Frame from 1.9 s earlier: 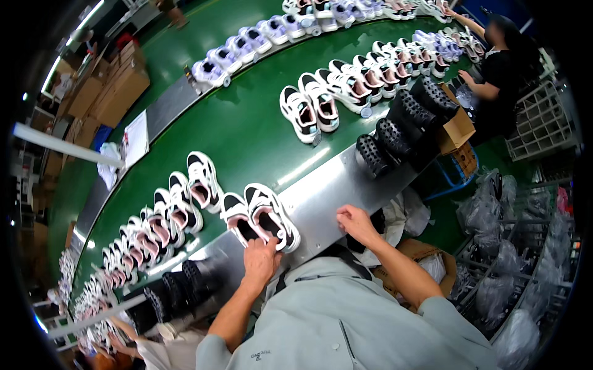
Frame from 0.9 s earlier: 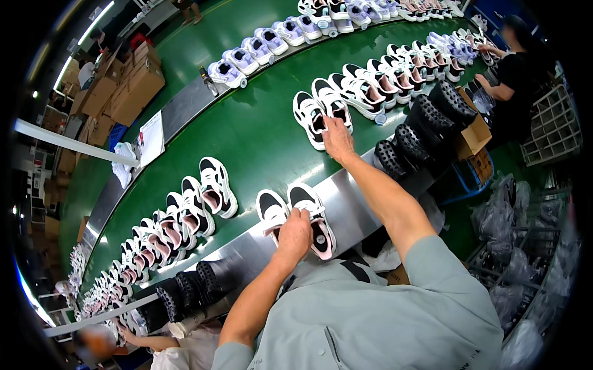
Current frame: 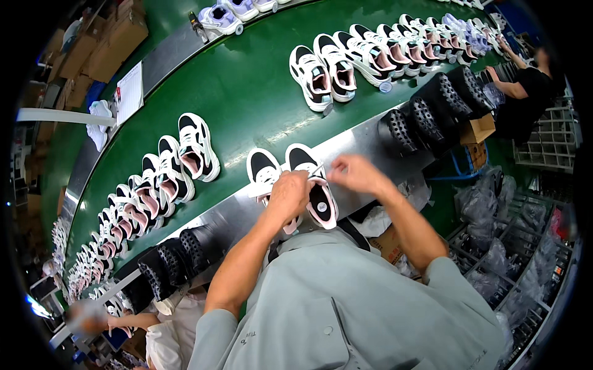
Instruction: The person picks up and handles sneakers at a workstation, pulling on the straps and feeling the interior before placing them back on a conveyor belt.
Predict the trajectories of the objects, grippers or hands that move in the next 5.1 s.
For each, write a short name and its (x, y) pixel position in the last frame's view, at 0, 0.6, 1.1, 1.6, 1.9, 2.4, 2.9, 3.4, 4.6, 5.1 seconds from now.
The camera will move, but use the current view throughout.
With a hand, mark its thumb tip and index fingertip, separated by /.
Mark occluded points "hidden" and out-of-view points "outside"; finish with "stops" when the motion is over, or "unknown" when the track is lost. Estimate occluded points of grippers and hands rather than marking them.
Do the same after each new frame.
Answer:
white and black sneaker with pink lining (left foot): (266, 181) (266, 181) (266, 181) (266, 181) (266, 181) (266, 181) (292, 176) (300, 176) stops
white and black sneaker with pink lining (right foot): (311, 185) (319, 172) (324, 172) (327, 172) (330, 167) (333, 160) (327, 159) (324, 164) (343, 154) (343, 154)
black perforated plastic shoe insert: (425, 118) (425, 118) (426, 117) (348, 191) (343, 177) hidden hidden hidden hidden hidden
black perforated plastic shoe insert: (174, 259) (174, 259) (174, 259) (174, 259) (174, 259) (174, 259) (174, 259) (180, 261) (290, 208) (312, 197)
black perforated plastic shoe insert: hidden hidden hidden hidden hidden hidden hidden (189, 246) (295, 193) (279, 192)
left hand: (312, 184)/(304, 183) (308, 154)/(311, 170) (325, 161)/(318, 167) (329, 161)/(322, 170) (345, 165)/(337, 162) (335, 170)/(312, 148) (300, 194)/(281, 180) (191, 264)/(178, 270) (268, 205)/(279, 202) (273, 206)/(254, 206)
right hand: (330, 173)/(331, 163) (336, 181)/(337, 168) (428, 131)/(443, 128) (362, 199)/(374, 197) (343, 187)/(351, 173) (347, 166)/(352, 160) (336, 167)/(344, 160) (325, 195)/(333, 190) (306, 226)/(310, 192) (326, 214)/(323, 181)

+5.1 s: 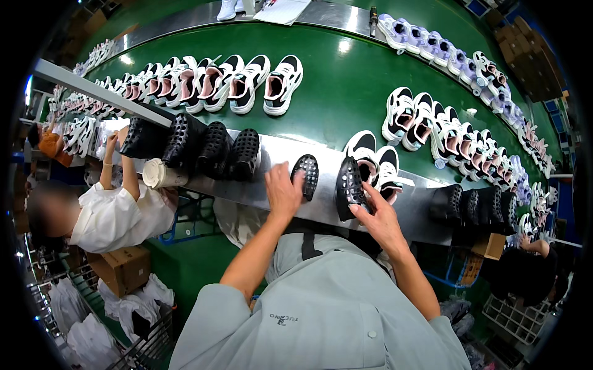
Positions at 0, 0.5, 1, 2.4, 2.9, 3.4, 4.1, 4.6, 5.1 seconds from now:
white and black sneaker with pink lining (left foot): (361, 159) (361, 159) (361, 159) (362, 172) (365, 174) (370, 171) (361, 185) (372, 200) (373, 197)
black perforated plastic shoe insert: (349, 188) (355, 186) (335, 191) hidden hidden hidden hidden hidden hidden
black perforated plastic shoe insert: (305, 177) (253, 145) (254, 154) stops
left hand: (303, 176)/(288, 164) (256, 167)/(250, 149) (326, 179)/(313, 139) (366, 175)/(361, 154) (342, 181)/(340, 167) (364, 195)/(367, 190) (342, 210)/(334, 196) (332, 203)/(340, 178) (338, 194)/(363, 176)
right hand: (352, 208)/(363, 185) (362, 206)/(362, 187) (350, 206)/(343, 188) (367, 191)/(377, 183) (362, 188)/(357, 179) (388, 173)/(380, 181) (378, 188)/(373, 193) (379, 207)/(378, 212) (367, 209)/(369, 211)

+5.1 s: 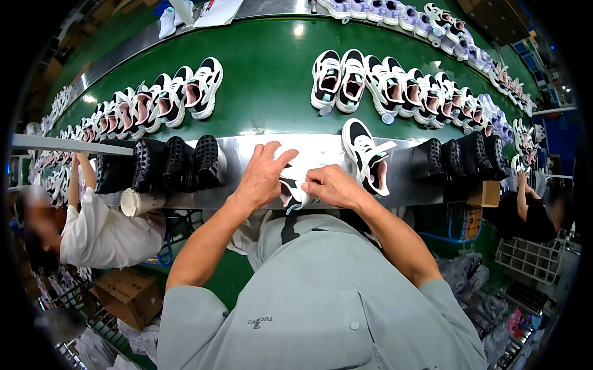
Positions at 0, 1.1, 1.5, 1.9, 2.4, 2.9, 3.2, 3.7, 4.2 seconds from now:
white and black sneaker with pink lining (left foot): (310, 171) (304, 149) (304, 149) (304, 149) (304, 149) (304, 149) (304, 149) (304, 149) (313, 151)
white and black sneaker with pink lining (right foot): (366, 156) (360, 160) (374, 162) (366, 161) (356, 161) (357, 162) (352, 161) (351, 161) (343, 157)
left hand: (275, 177)/(295, 153) (335, 176)/(330, 159) (351, 172)/(346, 162) (348, 183)/(355, 176) (342, 186)/(332, 182) (341, 174)/(333, 174) (336, 171)/(332, 174) (341, 181)/(337, 179) (318, 195)/(330, 180)
right hand: (305, 185)/(312, 187) (349, 177)/(364, 168) (354, 175)/(354, 165) (351, 181)/(357, 182) (339, 185)/(343, 184) (363, 156)/(362, 164) (352, 171)/(353, 177) (349, 178)/(350, 182) (343, 178)/(347, 168)

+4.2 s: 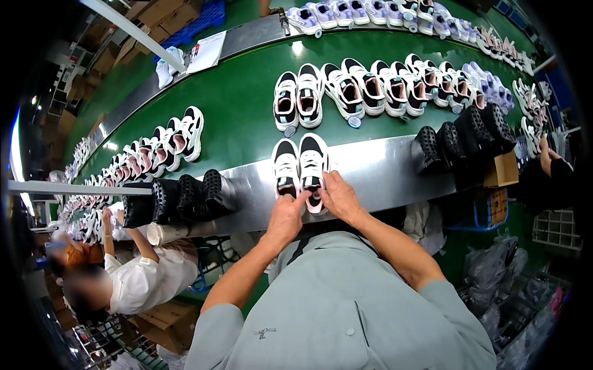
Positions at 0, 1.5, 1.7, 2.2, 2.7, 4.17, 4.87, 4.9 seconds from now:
white and black sneaker with pink lining (left foot): (286, 171) (197, 139) stops
white and black sneaker with pink lining (right foot): (314, 170) (220, 130) stops
left hand: (298, 211)/(307, 195) (310, 130)/(304, 119) (327, 165)/(312, 152) (306, 198)/(281, 191) (306, 200)/(283, 192) unknown
right hand: (322, 191)/(325, 179) (369, 182)/(378, 163) (370, 174)/(378, 156) (375, 166)/(384, 149) (381, 169)/(390, 153) (388, 164)/(395, 148) stops

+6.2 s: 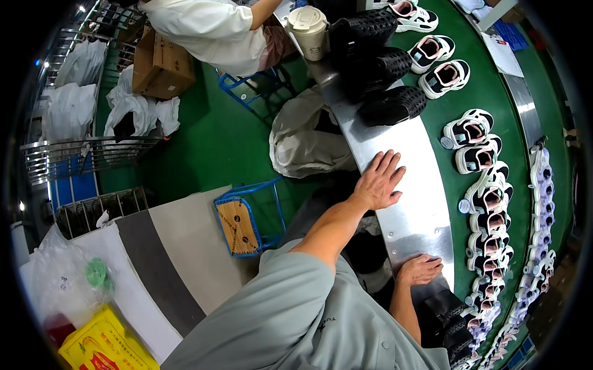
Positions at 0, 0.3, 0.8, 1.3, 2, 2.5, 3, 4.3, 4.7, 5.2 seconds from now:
right hand: (427, 256)/(441, 259) (428, 257)/(441, 261) (429, 258)/(441, 262) (427, 260)/(440, 264) (426, 263)/(438, 267) (419, 263)/(434, 267) (412, 262)/(429, 268) (412, 267)/(430, 266) (412, 260)/(422, 273) (413, 256)/(421, 270)

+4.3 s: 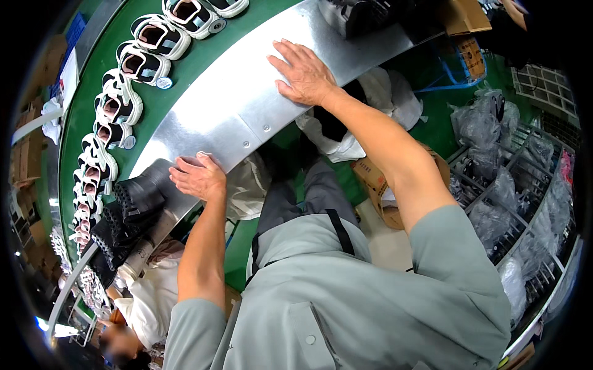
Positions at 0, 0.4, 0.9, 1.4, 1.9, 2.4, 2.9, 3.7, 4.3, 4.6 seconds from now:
left hand: (200, 153)/(175, 158) (202, 150)/(178, 155) (208, 169)/(187, 153) (240, 141)/(227, 120) (245, 139)/(232, 118) stops
right hand: (280, 80)/(271, 55) (272, 84)/(287, 60) (268, 83)/(286, 61) (279, 85)/(296, 64) (284, 87)/(300, 65) (287, 85)/(304, 64) unknown

